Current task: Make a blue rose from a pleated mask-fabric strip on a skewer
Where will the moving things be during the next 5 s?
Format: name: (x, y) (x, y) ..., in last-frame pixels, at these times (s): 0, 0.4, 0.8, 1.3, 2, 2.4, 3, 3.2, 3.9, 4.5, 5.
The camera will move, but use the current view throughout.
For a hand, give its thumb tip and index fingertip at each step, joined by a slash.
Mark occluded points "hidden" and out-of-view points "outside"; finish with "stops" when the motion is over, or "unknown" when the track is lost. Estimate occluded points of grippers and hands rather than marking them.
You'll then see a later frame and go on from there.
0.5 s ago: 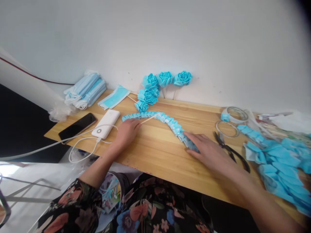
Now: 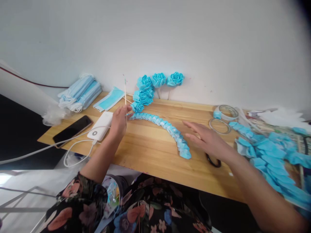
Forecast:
wooden skewer: (126, 100) (129, 105) (130, 106) (165, 142) (165, 151) (153, 148) (146, 147) (147, 147) (141, 147) stops
thin white tape roll: (220, 126) (220, 126) (220, 126) (220, 126) (220, 126) (220, 126) (220, 125) (234, 113) (190, 148) (185, 150) (185, 158)
pleated blue fabric strip: (161, 122) (162, 123) (163, 123) (151, 120) stops
left hand: (127, 106)/(131, 110) (131, 102)/(131, 104) (133, 102)/(132, 105) (157, 141)/(156, 143) (157, 151)/(161, 149) (147, 149)/(151, 148) (141, 149)/(144, 144) (141, 148)/(144, 143) (178, 147)/(185, 149) (173, 151)/(176, 157) (178, 157)/(178, 165)
right hand: (186, 135)/(182, 123) (190, 139)/(186, 126) (194, 140)/(188, 128) (205, 145)/(197, 135) (209, 154)/(196, 145) (225, 148)/(211, 139) (224, 131)/(224, 133) (241, 118)/(242, 123) (203, 135)/(199, 142) (193, 141)/(184, 137) (193, 152)/(190, 160)

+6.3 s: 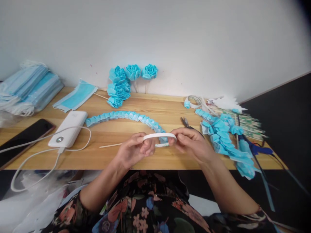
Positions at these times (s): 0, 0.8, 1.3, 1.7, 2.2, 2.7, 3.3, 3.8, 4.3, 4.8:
thin white tape roll: (159, 139) (161, 150) (161, 150) (157, 155) (156, 156) (159, 151) (169, 152) (180, 142) (179, 153) (174, 159)
left hand: (149, 138)/(146, 150) (160, 151)/(162, 154) (150, 151)/(152, 159) (153, 156)/(156, 159) (152, 156)/(156, 158) (151, 149)/(156, 154) (163, 153)/(162, 151) (161, 149)/(165, 148) (165, 161)/(163, 165) (159, 171)/(159, 175)
right hand: (173, 136)/(169, 141) (164, 146)/(165, 151) (173, 144)/(168, 148) (164, 150)/(165, 155) (161, 150)/(162, 157) (163, 143)/(164, 151) (176, 151)/(172, 154) (182, 152)/(175, 150) (178, 167)/(175, 163) (188, 154)/(181, 150)

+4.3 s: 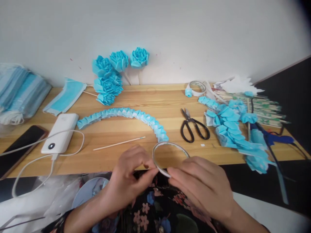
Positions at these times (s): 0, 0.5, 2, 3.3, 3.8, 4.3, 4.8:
thin white tape roll: (171, 160) (166, 167) (146, 123) (151, 124) (160, 129) (165, 131) (161, 126)
black scissors: (191, 123) (191, 123) (190, 137) (198, 155) (181, 172) (174, 162) (177, 161)
left hand: (157, 167)/(154, 173) (151, 178)/(150, 184) (126, 132)/(128, 140) (131, 134)/(132, 141) (142, 138)/(142, 146) (150, 142)/(147, 150) (155, 142)/(150, 148)
right hand: (171, 174)/(168, 171) (185, 156)/(177, 151) (195, 141)/(187, 130) (210, 161)/(193, 148) (180, 186)/(161, 166) (166, 162)/(156, 158) (167, 161)/(160, 163)

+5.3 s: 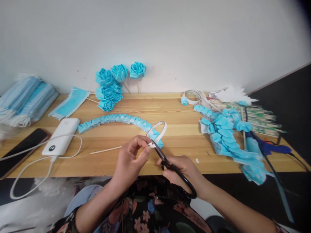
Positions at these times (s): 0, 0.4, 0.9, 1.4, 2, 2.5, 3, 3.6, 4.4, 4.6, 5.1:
thin white tape roll: (156, 133) (170, 125) (178, 114) (165, 124) (177, 119) stops
black scissors: (171, 168) (196, 171) (201, 160) (195, 152) (199, 154) (187, 161) (185, 140) (189, 139) stops
small white tape piece: (152, 145) (178, 151) (191, 136) (186, 131) (190, 132) (174, 143) (157, 151) (162, 156) (161, 148) (158, 147) (157, 146)
left hand: (150, 146)/(147, 151) (161, 130)/(161, 134) (182, 121)/(183, 124) (172, 118)/(175, 119) (182, 127)/(184, 130) (171, 145)/(166, 149) (155, 155)/(151, 159) (150, 158)/(152, 159) (151, 151)/(152, 150) stops
right hand: (161, 171)/(157, 170) (185, 177)/(173, 176) (198, 162)/(183, 160) (190, 152)/(180, 146) (194, 153)/(183, 147) (180, 168)/(179, 147) (184, 146)/(180, 141) (169, 158)/(168, 161) (165, 148)/(164, 153) (163, 147)/(162, 152) (162, 146)/(162, 153)

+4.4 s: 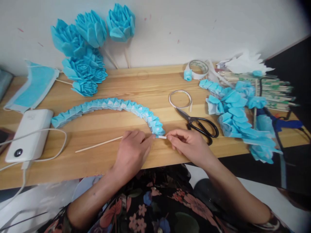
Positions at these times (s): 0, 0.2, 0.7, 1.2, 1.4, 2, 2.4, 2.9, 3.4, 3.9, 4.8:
small white tape piece: (162, 137) (159, 136) (158, 135) (156, 135) (156, 134) (157, 134) (159, 134) (158, 136) (159, 136) (159, 136) (156, 140)
right hand: (168, 137)/(166, 142) (166, 136)/(164, 142) (163, 134)/(163, 142) (160, 134)/(160, 137) (159, 134)/(161, 136) (161, 133)/(163, 135) (170, 142)/(160, 136) (169, 142)/(159, 136) (175, 139)/(168, 135) (168, 144)/(159, 137) (164, 143)/(159, 142)

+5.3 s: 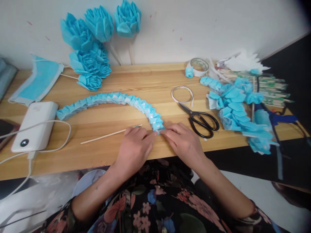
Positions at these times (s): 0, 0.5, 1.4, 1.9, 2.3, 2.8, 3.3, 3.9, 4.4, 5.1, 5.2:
right hand: (165, 133)/(160, 132) (163, 132)/(160, 133) (161, 132)/(162, 133) (161, 131)/(162, 133) (161, 132)/(162, 132) (163, 131)/(162, 132) (166, 137)/(160, 132) (170, 137)/(162, 132) (175, 136)/(168, 133) (171, 135)/(164, 132) (171, 136)/(164, 132)

